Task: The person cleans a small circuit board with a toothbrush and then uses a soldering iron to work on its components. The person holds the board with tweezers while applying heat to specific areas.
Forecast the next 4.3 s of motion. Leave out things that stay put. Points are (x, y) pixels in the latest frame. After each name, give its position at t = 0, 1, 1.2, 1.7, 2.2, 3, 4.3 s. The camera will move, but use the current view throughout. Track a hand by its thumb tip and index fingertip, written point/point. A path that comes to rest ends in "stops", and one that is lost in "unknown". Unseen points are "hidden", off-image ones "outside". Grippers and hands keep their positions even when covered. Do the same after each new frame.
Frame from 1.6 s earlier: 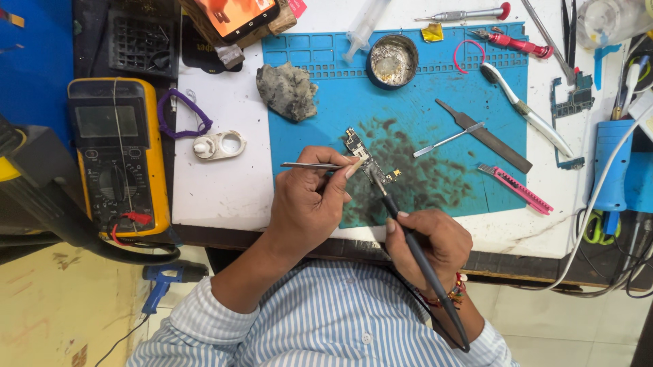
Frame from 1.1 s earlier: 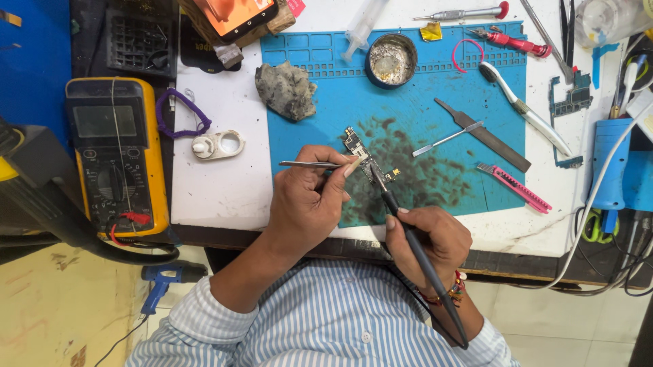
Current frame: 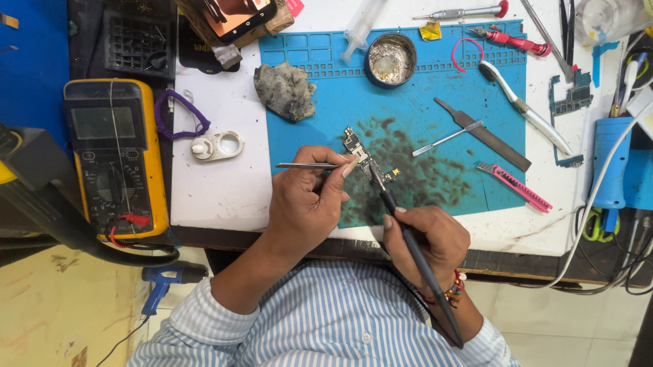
black soldering iron: (413, 249) (415, 253) (415, 252) (417, 250) (414, 252) (400, 214) (413, 248)
metal tweezers: (315, 166) (318, 166) (318, 166) (317, 168) (317, 168) (296, 164) (318, 176)
small circuit board: (365, 158) (367, 158) (367, 158) (366, 159) (365, 158) (376, 155) (380, 162)
left hand: (346, 167)/(341, 160) (348, 168)/(342, 161) (347, 169)/(343, 162) (349, 169)/(342, 163) (348, 169)/(341, 162) (331, 164)/(320, 153) (346, 174)/(339, 169)
right hand: (388, 218)/(399, 213) (394, 220)/(406, 218) (396, 220)/(406, 217) (395, 220)/(406, 219) (393, 220)/(403, 218) (378, 191)/(386, 173) (385, 210)/(400, 207)

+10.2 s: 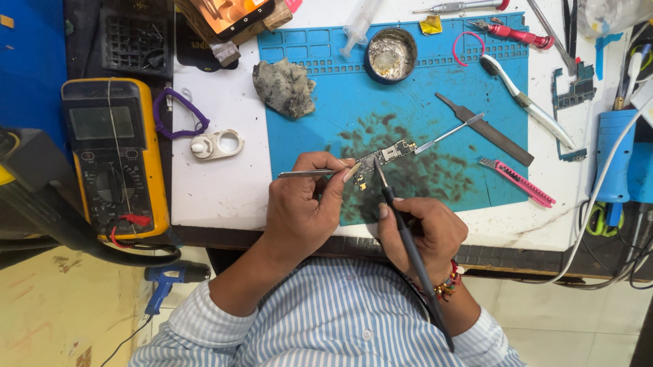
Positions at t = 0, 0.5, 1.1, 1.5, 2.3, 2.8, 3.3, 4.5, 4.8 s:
black soldering iron: (409, 244) (408, 246) (410, 245) (409, 249) (411, 244) (406, 243) (404, 243) (408, 242) (429, 202)
right hand: (384, 208)/(398, 204) (386, 208)/(399, 206) (386, 209)/(399, 207) (387, 210)/(400, 208) (391, 208)/(402, 205) (384, 208)/(396, 204) (381, 208)/(394, 202) (388, 206)/(401, 199) (411, 177)/(416, 155)

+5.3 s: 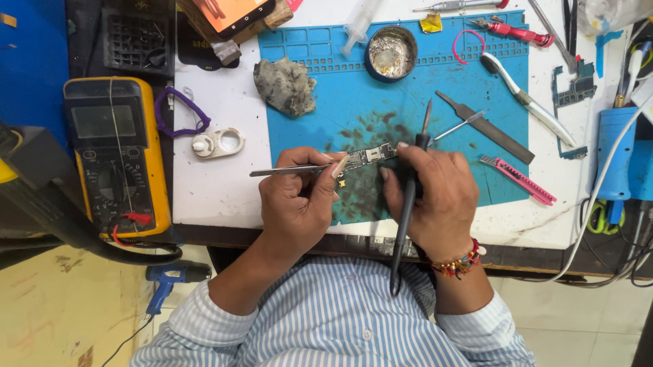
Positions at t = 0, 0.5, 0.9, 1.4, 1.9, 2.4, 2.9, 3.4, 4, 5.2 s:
black soldering iron: (410, 192) (409, 207) (430, 220) (419, 221) stops
metal tweezers: (297, 169) (301, 168) (318, 164) (313, 162) stops
small circuit board: (365, 158) (373, 158) (378, 164) (376, 157) stops
left hand: (334, 168)/(325, 159) (336, 166)/(326, 159) (348, 157)/(341, 154) (347, 157)/(340, 154) stops
right hand: (387, 169)/(400, 143) (386, 187)/(409, 164) (406, 191)/(417, 176) (389, 193)/(400, 183) stops

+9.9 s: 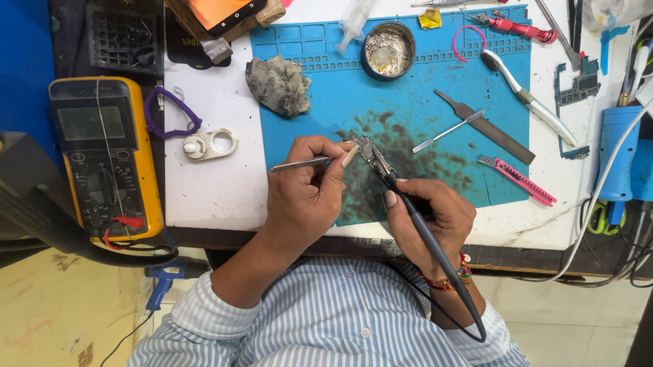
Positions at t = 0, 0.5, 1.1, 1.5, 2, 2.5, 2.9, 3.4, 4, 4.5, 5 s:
black soldering iron: (420, 224) (420, 226) (420, 226) (417, 228) (418, 228) (426, 215) (402, 235) (421, 222) (423, 230) stops
metal tweezers: (310, 162) (311, 161) (311, 162) (310, 162) (310, 162) (308, 158) (285, 174) (309, 166) stops
small circuit board: (374, 158) (375, 158) (374, 159) (375, 159) (376, 159) (376, 160) (360, 165) stops
left hand: (346, 157)/(336, 154) (345, 156)/(336, 154) (345, 157)/(336, 155) (345, 156)/(336, 154) (345, 156)/(336, 154) (345, 155)/(335, 148) (321, 165)/(312, 155) (338, 161)/(329, 155) (341, 162)/(333, 158) stops
right hand: (393, 192)/(402, 182) (392, 195)/(401, 184) (390, 196)/(398, 185) (388, 198)/(398, 185) (389, 197)/(399, 184) (405, 179)/(419, 157) (373, 200)/(382, 181) (397, 197)/(405, 184) (390, 197)/(399, 192) stops

